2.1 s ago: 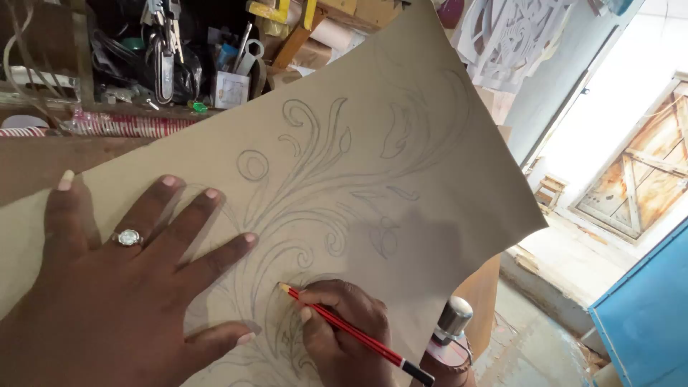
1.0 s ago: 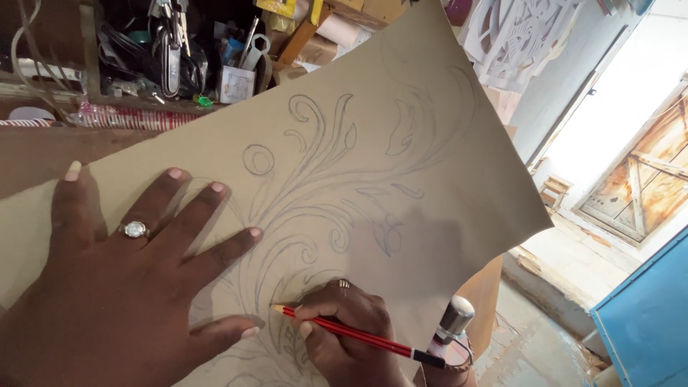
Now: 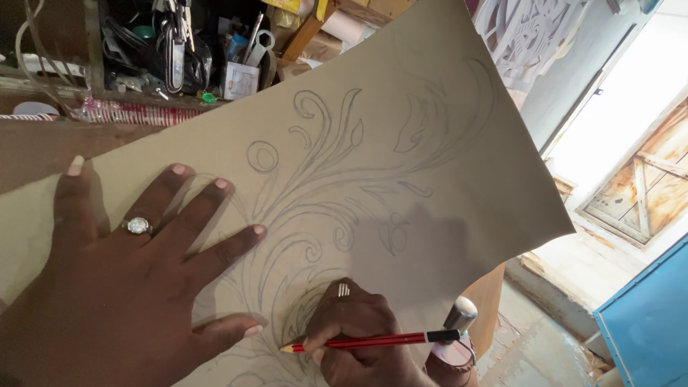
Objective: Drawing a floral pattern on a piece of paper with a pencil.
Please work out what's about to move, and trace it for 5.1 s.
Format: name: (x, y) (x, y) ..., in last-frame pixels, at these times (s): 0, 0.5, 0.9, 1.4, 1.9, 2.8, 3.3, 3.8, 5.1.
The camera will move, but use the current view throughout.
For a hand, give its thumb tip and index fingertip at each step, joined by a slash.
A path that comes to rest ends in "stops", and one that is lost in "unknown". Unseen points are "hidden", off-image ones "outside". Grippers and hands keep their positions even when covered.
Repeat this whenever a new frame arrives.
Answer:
red pencil: (369, 342) (371, 301) (374, 304) (375, 306) (373, 304) (372, 306) (372, 306) (382, 308) (375, 323)
left hand: (245, 331)/(250, 226) (243, 330)/(239, 234) (246, 330)/(241, 233) (245, 331)/(240, 235) (241, 339)/(244, 230) (239, 332)/(238, 235) (238, 338)/(244, 230) (239, 333)/(232, 236) (242, 335)/(237, 238)
right hand: (310, 343)/(320, 349) (326, 298)/(323, 293) (328, 295)/(322, 292) (328, 298)/(322, 295) (324, 297)/(321, 294) (324, 300)/(321, 296) (322, 294)/(320, 292) (333, 302)/(330, 298) (323, 311)/(321, 304)

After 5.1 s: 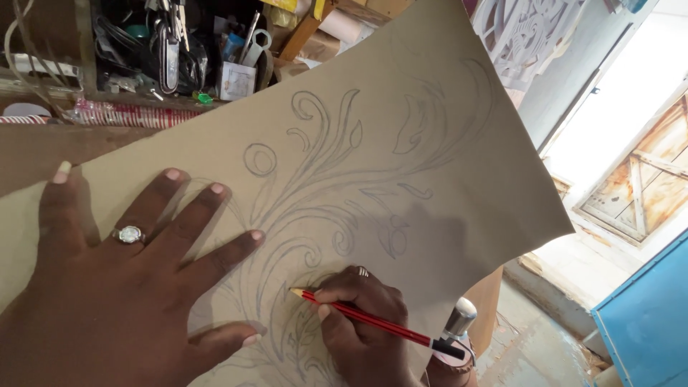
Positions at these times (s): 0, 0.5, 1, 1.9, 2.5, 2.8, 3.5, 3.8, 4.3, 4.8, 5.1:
red pencil: (376, 321) (378, 324) (381, 322) (389, 323) (384, 321) (380, 324) (387, 319) (396, 314) (391, 315) stops
left hand: (244, 332)/(240, 235) (242, 343)/(249, 229) (244, 342)/(247, 230) (241, 344)/(246, 230) (243, 347)/(250, 226) (241, 348)/(246, 232) (240, 348)/(255, 226) stops
right hand: (325, 309)/(323, 302) (324, 306)/(324, 302) (332, 301)/(331, 294) (344, 300)/(339, 292) (337, 300)/(335, 293) (330, 304)/(328, 296) (340, 303)/(335, 300) (351, 294)/(345, 290) (347, 300)/(340, 293) (343, 300)/(337, 295) (341, 302)/(337, 299)

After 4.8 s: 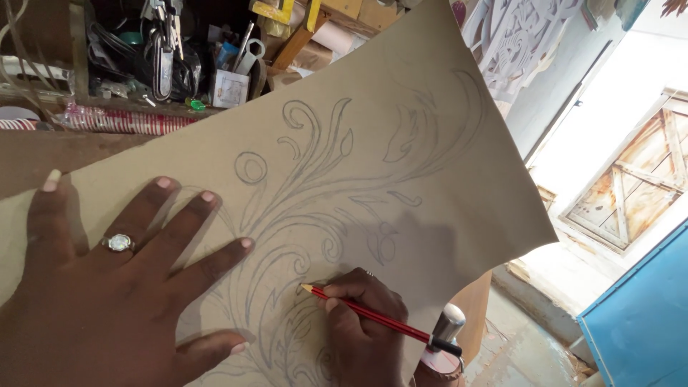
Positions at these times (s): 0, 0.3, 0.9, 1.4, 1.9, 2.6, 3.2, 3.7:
left hand: (234, 348)/(247, 230) (233, 349)/(246, 233) (232, 350)/(245, 233) (233, 348)/(246, 229) (231, 351)/(244, 232) (233, 352)/(242, 232) (231, 350)/(244, 233) (230, 340)/(228, 241)

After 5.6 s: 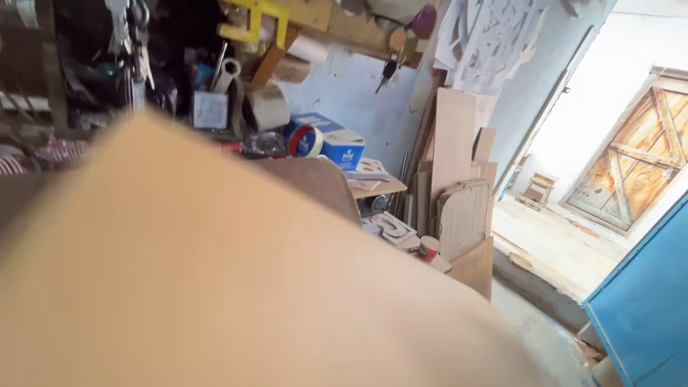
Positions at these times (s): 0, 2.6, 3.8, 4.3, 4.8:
large paper sheet with floral sketch: (237, 279) (227, 225) (225, 226) stops
left hand: (176, 362)/(196, 304) (233, 235)/(204, 164) stops

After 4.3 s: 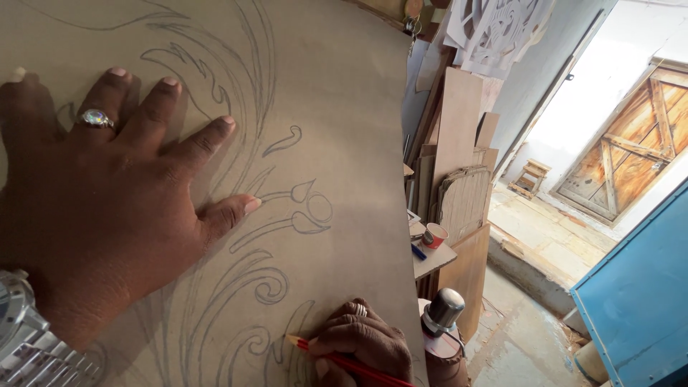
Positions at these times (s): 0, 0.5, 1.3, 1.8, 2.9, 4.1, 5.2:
red pencil: (354, 364) (352, 367) (352, 354) (352, 347) (354, 342) (356, 339) (365, 339)
large paper sheet with floral sketch: (232, 198) (229, 196) (227, 196) (223, 196) (221, 195) stops
right hand: (317, 345)/(321, 347) (316, 350)/(319, 348) (317, 347)/(318, 341) (324, 335)/(321, 326) (325, 323)/(325, 317) (343, 377)/(338, 367) (332, 324)/(328, 317)

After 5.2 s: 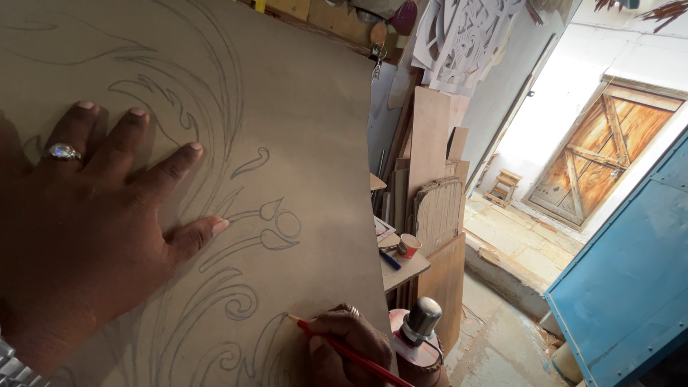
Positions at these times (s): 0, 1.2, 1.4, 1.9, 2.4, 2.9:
red pencil: (350, 353) (345, 352) (343, 357) (341, 364) (334, 369) (334, 368)
right hand: (318, 339)/(313, 332) (315, 335)/(309, 332) (314, 335)/(309, 331) (309, 339)/(305, 333) (299, 352)/(299, 351) (294, 363)/(296, 360)

